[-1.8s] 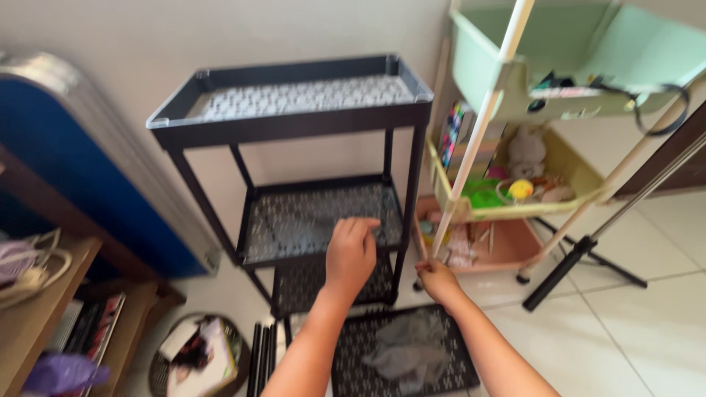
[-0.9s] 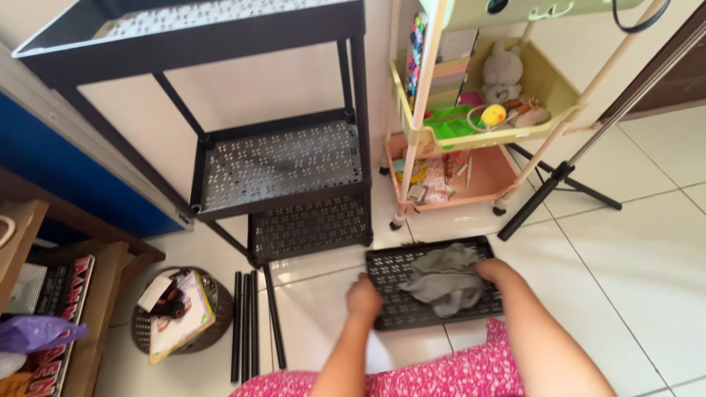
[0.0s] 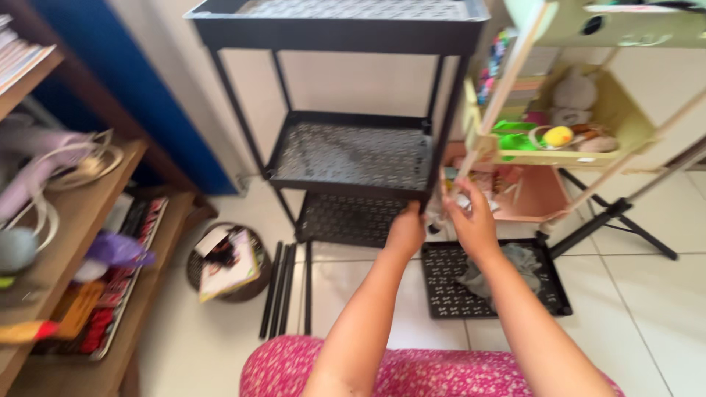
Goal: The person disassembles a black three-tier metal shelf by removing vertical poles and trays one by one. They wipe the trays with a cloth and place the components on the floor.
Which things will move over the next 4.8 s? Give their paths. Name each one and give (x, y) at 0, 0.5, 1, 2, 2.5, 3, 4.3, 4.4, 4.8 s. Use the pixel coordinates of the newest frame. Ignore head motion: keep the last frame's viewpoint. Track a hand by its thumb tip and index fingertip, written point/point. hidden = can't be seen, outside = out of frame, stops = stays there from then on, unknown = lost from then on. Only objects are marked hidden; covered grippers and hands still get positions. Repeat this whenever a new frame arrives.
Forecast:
black shelf tray with four attached poles: (342, 17) (344, 35) (328, 44) (310, 42) (333, 66) (350, 76) (391, 92) (392, 99) (388, 112)
black two-tier wheeled shelf base: (353, 168) (347, 178) (337, 180) (330, 196) (342, 224) (353, 239) (371, 247) (371, 252) (366, 259)
black pole: (308, 289) (309, 285) (289, 295) (284, 287) stops
left hand: (423, 217)/(418, 208) (318, 300)/(317, 294) (305, 297)/(301, 293) (395, 228)/(387, 219) (359, 252)/(360, 263) (456, 236)/(452, 204) (470, 193)/(468, 213) (481, 201)/(471, 227) (498, 234)/(477, 264)
right hand: (448, 204)/(458, 186) (411, 200)/(421, 192) (388, 213)/(402, 208) (412, 244)/(425, 223) (428, 216)/(441, 194) (431, 238)/(437, 218) (410, 289)/(424, 252) (413, 288)/(421, 249) (415, 296)/(421, 246)

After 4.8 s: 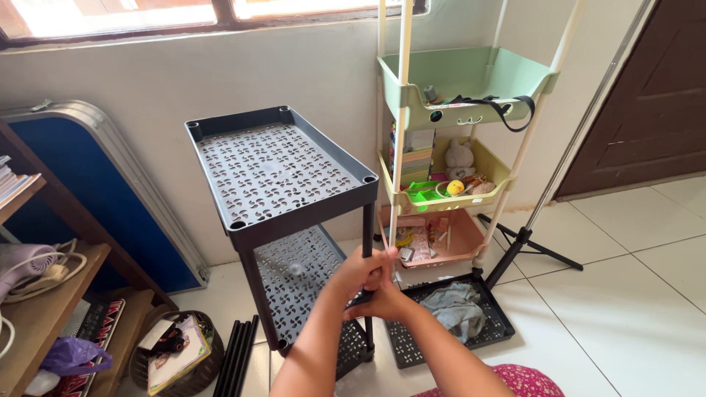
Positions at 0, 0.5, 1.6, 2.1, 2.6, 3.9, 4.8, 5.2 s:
black shelf tray with four attached poles: (276, 171) (276, 168) (284, 166) (293, 155) (294, 156) (284, 136) stops
black two-tier wheeled shelf base: (300, 287) (301, 287) (305, 280) (309, 269) (309, 270) (300, 262) (301, 261) (304, 252)
left hand: (393, 251)/(384, 277) (375, 237)/(377, 251) (379, 234)/(377, 265) (384, 240)/(379, 256) (393, 257)/(387, 269) (371, 230)/(365, 249) (357, 285)/(349, 278) (345, 286)/(336, 273)
right hand: (350, 319)/(351, 278) (342, 314)/(349, 285) (345, 310)/(350, 290) (343, 304)/(349, 282) (351, 294)/(350, 277) (339, 289)/(342, 268) (340, 292)/(341, 270) (330, 304)/(336, 272)

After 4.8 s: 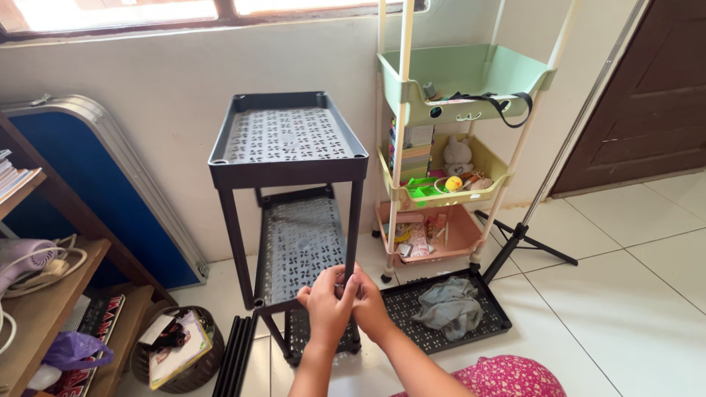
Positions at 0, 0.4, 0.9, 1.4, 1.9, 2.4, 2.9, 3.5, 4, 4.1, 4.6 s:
black shelf tray with four attached poles: (287, 138) (285, 134) (282, 133) (274, 134) (280, 135) (270, 132) (260, 139) (269, 144) (252, 159) (236, 206) (235, 196)
black two-tier wheeled shelf base: (301, 256) (303, 248) (304, 240) (297, 244) (303, 239) (297, 232) (293, 241) (300, 246) (299, 252) stops
left hand: (356, 279)/(347, 272) (344, 280)/(335, 267) (312, 276)/(294, 280) (341, 257)/(329, 228) (330, 252)/(330, 237) (305, 247)/(304, 245) (345, 251)/(345, 239) (348, 258)/(346, 257) (337, 264)/(341, 270) stops
right hand: (339, 286)/(340, 265) (330, 299)/(334, 268) (342, 283)/(348, 263) (362, 275)/(367, 261) (361, 273)/(365, 259) (364, 269)/(368, 254) (362, 267)/(368, 252) (348, 240)/(354, 241) (347, 240)/(351, 260) stops

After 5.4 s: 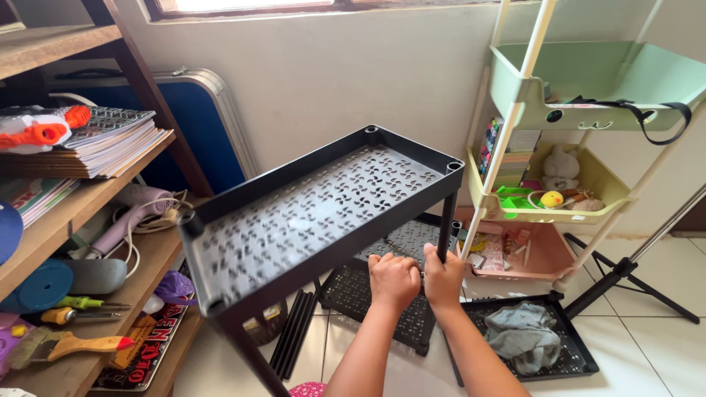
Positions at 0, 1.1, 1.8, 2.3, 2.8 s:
black shelf tray with four attached poles: (320, 221) (328, 121) (409, 100) (422, 105) (406, 103)
black two-tier wheeled shelf base: (386, 254) (379, 243) (385, 259) (378, 252) (376, 206)
left hand: (411, 266)/(415, 274) (415, 265)/(416, 272) (395, 286)/(398, 277) (398, 279)/(384, 261) (399, 222)/(397, 213)
right hand: (429, 245)/(429, 267) (441, 190)/(447, 224) (493, 211)/(500, 249) (495, 217)/(503, 258) (476, 204)/(482, 243)

